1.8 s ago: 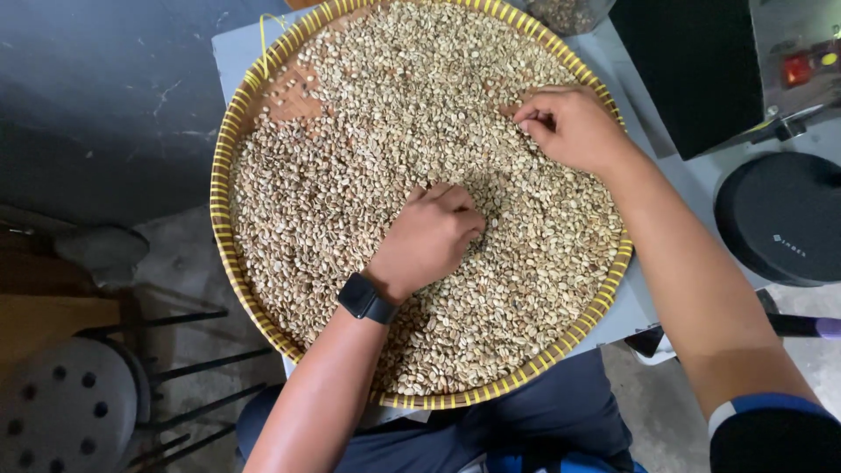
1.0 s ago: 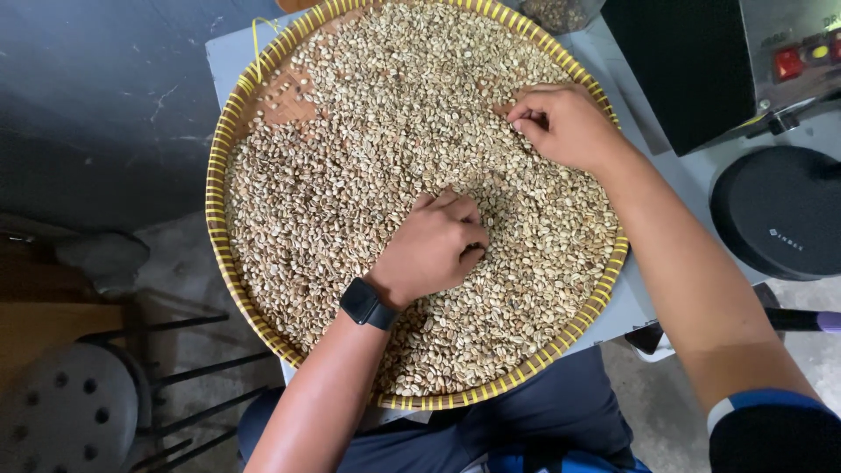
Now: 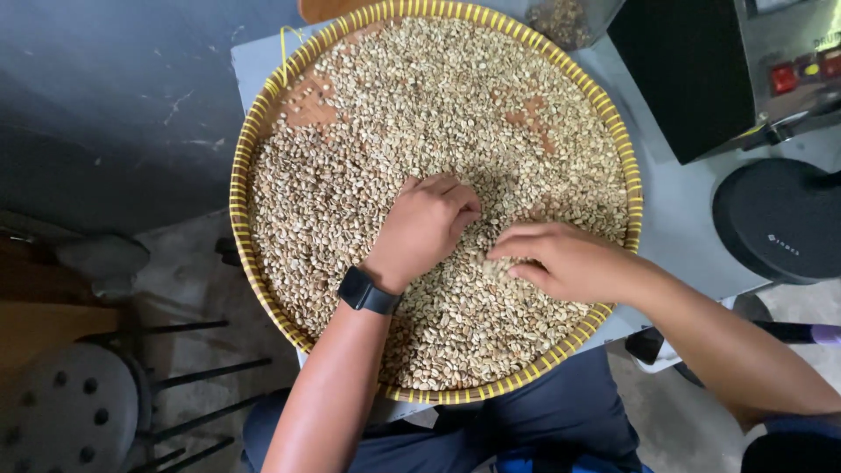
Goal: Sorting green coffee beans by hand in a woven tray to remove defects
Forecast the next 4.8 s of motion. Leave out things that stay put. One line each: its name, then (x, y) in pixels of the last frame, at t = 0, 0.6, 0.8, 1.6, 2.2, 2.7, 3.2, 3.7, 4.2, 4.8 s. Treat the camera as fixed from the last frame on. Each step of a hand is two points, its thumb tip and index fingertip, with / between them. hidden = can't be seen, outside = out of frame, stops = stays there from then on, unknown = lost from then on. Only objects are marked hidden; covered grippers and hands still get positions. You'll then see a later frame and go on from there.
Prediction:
left hand: (477, 219)/(475, 214) (485, 218)/(485, 194) (488, 221)/(490, 194) (458, 209)/(451, 165) (449, 199)/(439, 160) (435, 173)/(434, 167) (390, 181)/(338, 142) (368, 162)/(304, 144) (398, 117)/(333, 92) (528, 175)/(505, 124)
right hand: (516, 263)/(495, 254) (495, 214)/(488, 217) (493, 215)/(489, 216) unknown

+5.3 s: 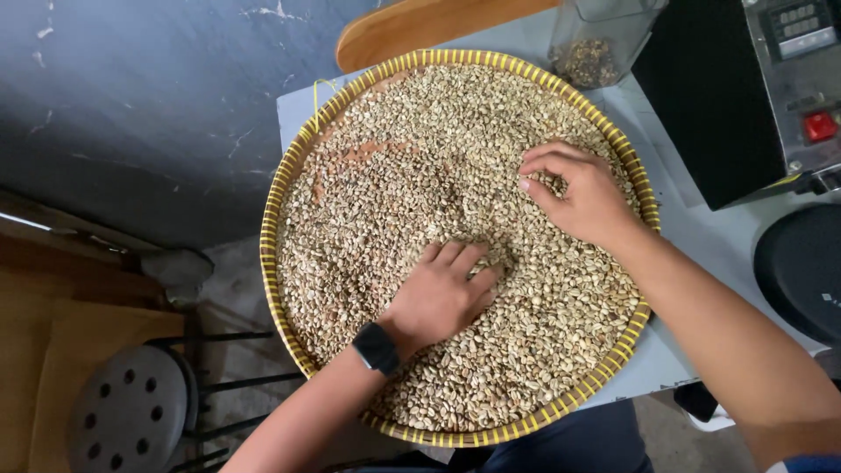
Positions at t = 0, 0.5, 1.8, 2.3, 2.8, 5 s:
pile of green coffee beans: (460, 247) (458, 245) (434, 248) stops
left hand: (498, 294)/(495, 273) (426, 257)/(425, 254) (391, 195)/(392, 193) (388, 191)/(391, 187) (381, 193)/(386, 184) (384, 196)/(386, 182)
right hand: (528, 181)/(522, 175) (527, 190)/(520, 184) (455, 196)/(448, 193) (511, 107)/(501, 112) (551, 56)/(545, 57) (502, 138)/(499, 135)

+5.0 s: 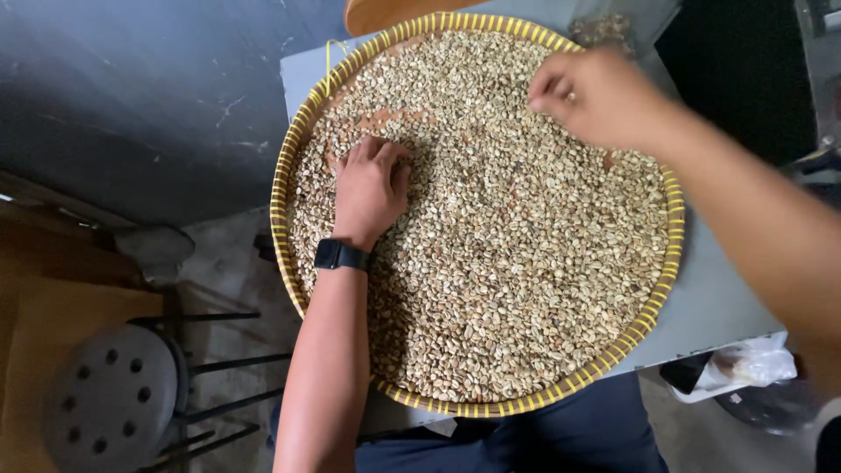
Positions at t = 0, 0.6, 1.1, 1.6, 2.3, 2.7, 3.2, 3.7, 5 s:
pile of green coffee beans: (477, 215) (477, 215) (477, 215) (477, 215) (475, 194) (476, 206) (476, 209) (473, 212) (470, 219)
left hand: (404, 168)/(406, 153) (404, 170)/(402, 159) (402, 171)/(398, 158) (401, 171)/(398, 158) (477, 192)/(442, 140) (561, 317)/(575, 240) (433, 173)/(418, 136) (403, 167)/(405, 156) (442, 186)/(426, 147)

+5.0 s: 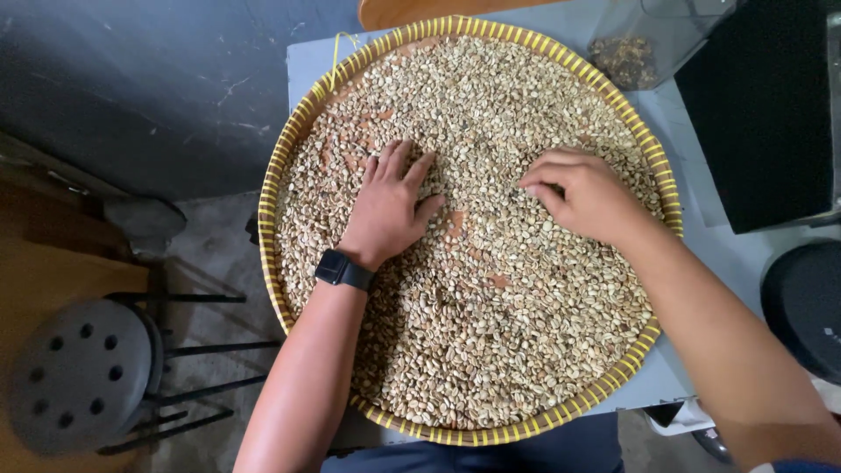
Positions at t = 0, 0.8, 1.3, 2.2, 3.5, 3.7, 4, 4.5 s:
right hand: (533, 186)/(520, 185) (516, 194)/(513, 190) (521, 197)/(519, 198) (561, 145)/(562, 138) (487, 148)/(479, 140) (488, 148)/(488, 143) (483, 124)/(476, 130) (465, 128)/(466, 126)

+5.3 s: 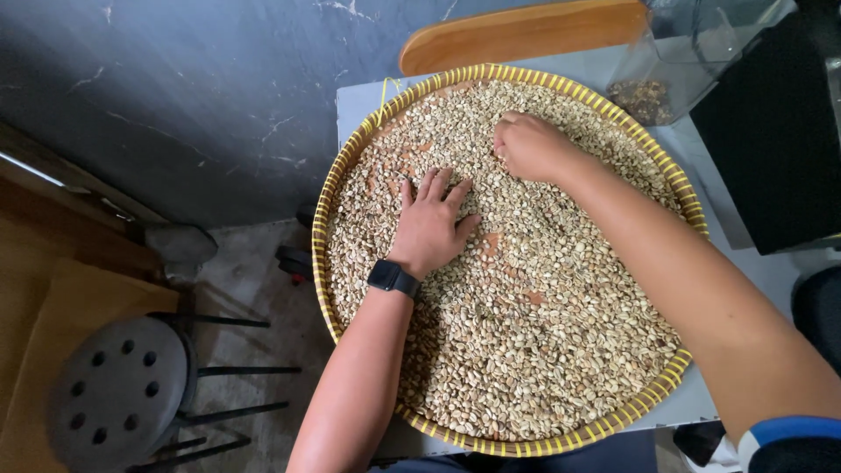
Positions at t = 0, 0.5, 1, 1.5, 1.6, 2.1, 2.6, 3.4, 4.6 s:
left hand: (482, 220)/(470, 185) (484, 216)/(473, 180) (481, 216)/(478, 186) (459, 211)/(456, 201) (453, 209)/(450, 199) (429, 187)/(424, 179) (526, 244)/(503, 193) (502, 234)/(511, 228) (432, 199)/(425, 174)
right hand: (503, 153)/(504, 154) (683, 44)/(680, 43) (659, 78)/(650, 69) (553, 173)/(543, 156) (545, 190)/(529, 177) (535, 188)/(526, 176) (526, 209)/(514, 201) (552, 175)/(546, 169) (470, 295)/(445, 249)

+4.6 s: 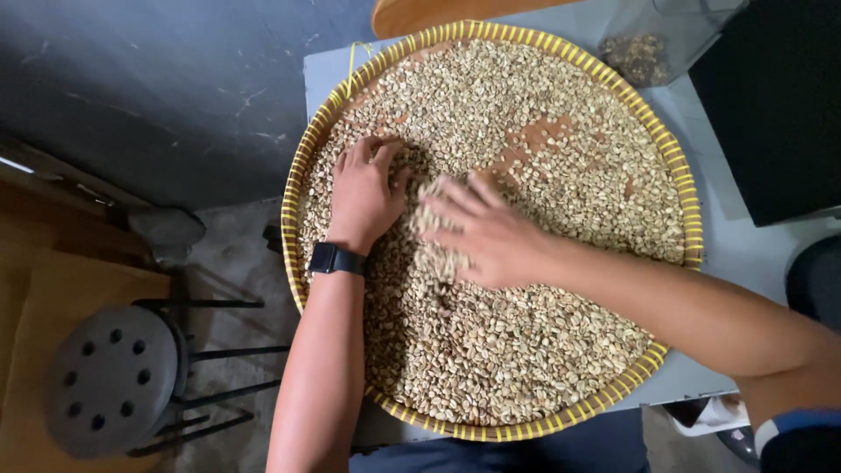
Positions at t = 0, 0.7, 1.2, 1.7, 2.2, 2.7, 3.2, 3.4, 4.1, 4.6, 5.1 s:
left hand: (409, 175)/(401, 148) (422, 185)/(420, 198) (433, 185)/(424, 179) (433, 187)/(427, 171) (434, 188)/(429, 171) (436, 187)/(431, 172) (434, 187)/(431, 173) (436, 189)/(431, 174) (394, 158)/(390, 139) (390, 160)/(378, 137) (420, 180)/(415, 148)
right hand: (450, 277)/(422, 229) (502, 155)/(506, 155) (505, 182)/(503, 177) (485, 201)/(484, 204) (468, 220)/(470, 218) (462, 220)/(465, 218) outside (639, 16)/(646, 25) (402, 301)/(402, 249) (412, 159)/(404, 119) (497, 181)/(495, 146)

